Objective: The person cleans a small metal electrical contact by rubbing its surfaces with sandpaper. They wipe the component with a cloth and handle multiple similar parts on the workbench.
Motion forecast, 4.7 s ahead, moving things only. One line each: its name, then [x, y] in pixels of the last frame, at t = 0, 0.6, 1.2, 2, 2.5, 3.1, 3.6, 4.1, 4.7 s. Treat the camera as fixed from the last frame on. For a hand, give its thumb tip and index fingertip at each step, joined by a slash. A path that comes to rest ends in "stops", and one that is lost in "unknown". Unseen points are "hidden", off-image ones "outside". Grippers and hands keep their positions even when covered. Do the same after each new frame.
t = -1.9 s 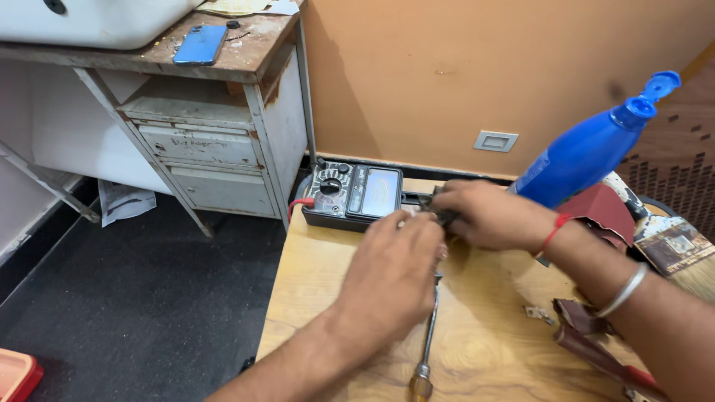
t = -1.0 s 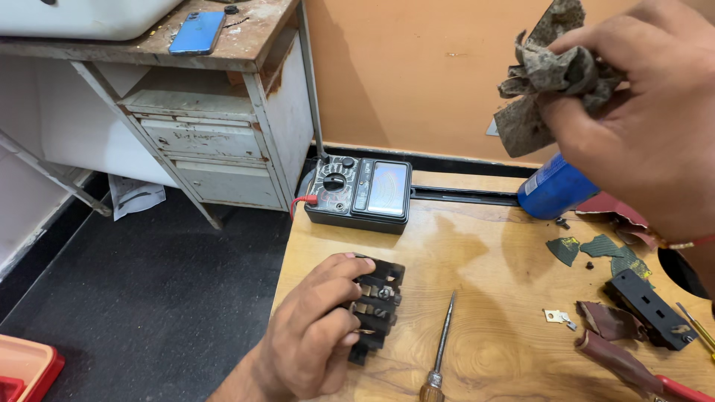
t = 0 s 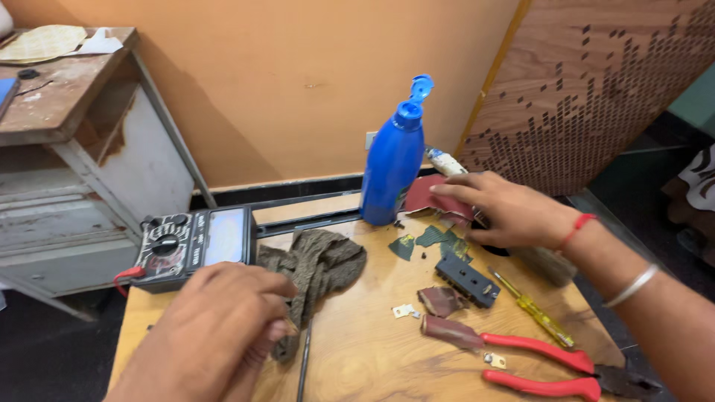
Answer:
large folded red sandpaper with beige backing: [436, 197] [523, 188] [440, 281] [431, 287] [413, 296] [525, 180] [449, 254] [437, 274] [519, 158]
wide paintbrush: [492, 218] [492, 218] [542, 202] [534, 210] [530, 227] stops
small brass contact plate: [289, 327] hidden hidden hidden hidden hidden hidden [376, 301] hidden
left hand: [283, 328]/[280, 317] [420, 323]/[420, 302] [423, 339]/[426, 318] [382, 328]/[386, 310] [362, 329]/[377, 300] [358, 327]/[359, 310] [362, 321]/[357, 315] [367, 292]/[365, 298] [386, 292]/[383, 289]
right hand: [468, 235]/[435, 188] [549, 201]/[531, 177] [524, 228]/[547, 168] [524, 240]/[539, 184] [441, 366]/[410, 281] [531, 183]/[508, 163] [469, 260]/[438, 231] [454, 274]/[417, 249] [523, 174]/[516, 140]

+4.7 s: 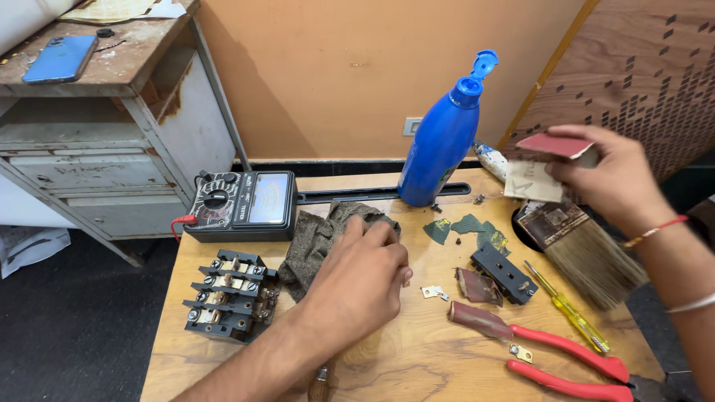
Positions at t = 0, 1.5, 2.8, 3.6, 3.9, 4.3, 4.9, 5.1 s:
large folded red sandpaper with beige backing: [550, 154] [512, 187] stops
small worn red sandpaper strip: [480, 320] [473, 318] [405, 340] [411, 327] [410, 326] [412, 325] stops
small brass contact plate: hidden hidden [393, 336] hidden hidden hidden [428, 335] [435, 316]
black rectangular plastic cover: [504, 274] [504, 274] [504, 274] [505, 271] [538, 216] [513, 273] [497, 285] [497, 285]
crumpled dark brown sandpaper scrap: [478, 287] [478, 287] [478, 287] [481, 287] [526, 233] [492, 294] [479, 303] [479, 303]
left hand: [404, 274]/[401, 271] [423, 299]/[426, 283] [388, 345]/[376, 334] [397, 343]/[389, 336] [398, 341]/[388, 334] [400, 337]/[390, 330] [420, 358]/[405, 332] [375, 347]/[376, 328]
right hand: [552, 172]/[548, 136] [490, 345]/[476, 318] [441, 372]/[414, 322] [505, 300]/[508, 246] [546, 246]/[534, 207] [512, 297]/[514, 251] [452, 335]/[442, 321] [451, 319]/[446, 305]

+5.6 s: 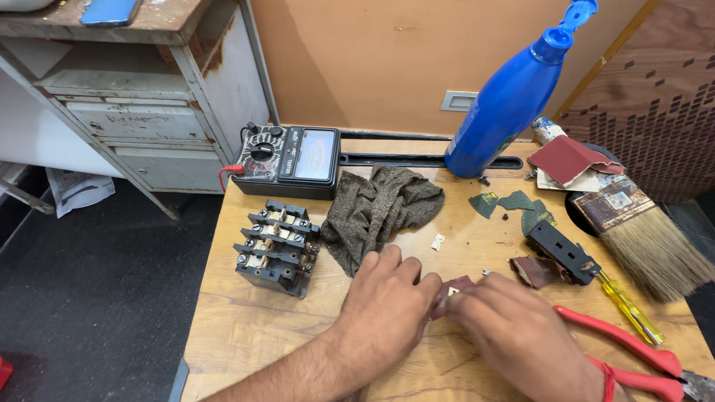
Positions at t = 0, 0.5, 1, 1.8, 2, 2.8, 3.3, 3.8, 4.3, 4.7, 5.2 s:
small brass contact plate: [454, 291] hidden hidden hidden hidden [452, 294] [441, 303] [457, 289] [455, 292] [447, 297] [438, 304]
left hand: [426, 309]/[426, 294] [438, 309]/[428, 302] [423, 312]/[419, 314] [425, 313]/[417, 311] [426, 312]/[420, 310] [424, 312]/[418, 311] [423, 311]/[419, 307] stops
right hand: [465, 315]/[464, 306] [461, 323]/[455, 307] [460, 320]/[465, 313] [449, 310]/[452, 303] [456, 302]/[458, 298] [451, 314]/[457, 303] [444, 317]/[454, 310] [458, 312]/[465, 303] [456, 309]/[463, 299] [459, 302]/[466, 295] [447, 316]/[454, 307]

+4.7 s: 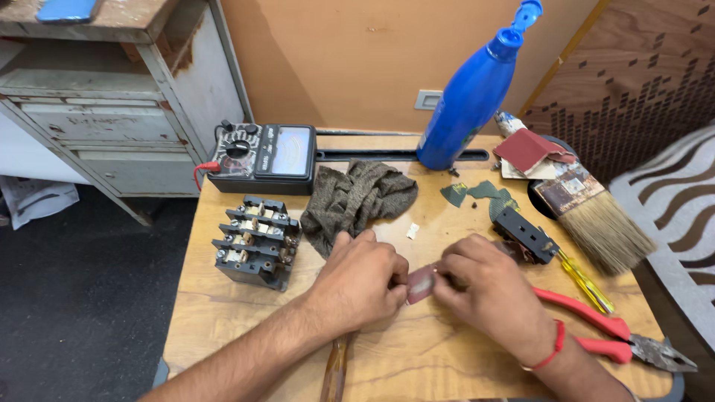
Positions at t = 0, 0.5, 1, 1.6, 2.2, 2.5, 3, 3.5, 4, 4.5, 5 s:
right hand: [433, 284]/[438, 276] [423, 297]/[428, 288] [424, 289]/[432, 280] [435, 290]/[441, 282] [423, 293]/[428, 285] [418, 302]/[422, 293] [423, 290]/[427, 283] [426, 287]/[432, 282] [428, 286]/[435, 279] [424, 301]/[428, 292] [422, 301]/[429, 290]

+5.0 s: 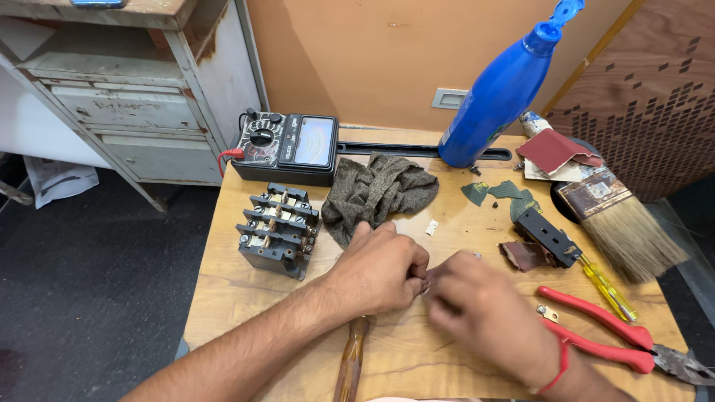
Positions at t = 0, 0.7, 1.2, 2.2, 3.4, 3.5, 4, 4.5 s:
small brass contact plate: [436, 283] [441, 279] hidden hidden [459, 265] [458, 266] [448, 274] [444, 272]
right hand: [439, 298]/[447, 287] [442, 293]/[448, 286] [439, 300]/[445, 292] [453, 281]/[461, 277] [479, 258]/[484, 254] [478, 261]/[484, 258] [471, 291]/[465, 272] [445, 288]/[451, 282]

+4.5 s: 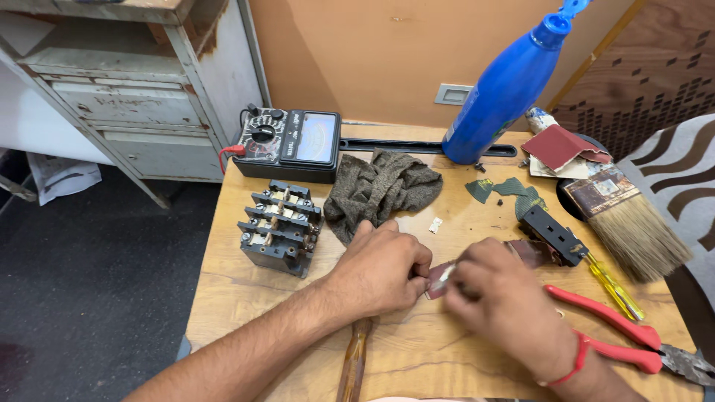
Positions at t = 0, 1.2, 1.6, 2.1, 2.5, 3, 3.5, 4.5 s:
small brass contact plate: [447, 274] hidden [430, 292] [455, 273] [448, 278] [438, 285] [451, 272] [454, 266]
right hand: [447, 290]/[454, 283] [441, 302]/[448, 296] [437, 305]/[448, 300] [455, 286]/[461, 279] [454, 285]/[461, 281] [444, 295]/[449, 289] [450, 285]/[457, 282] [448, 284]/[460, 281]

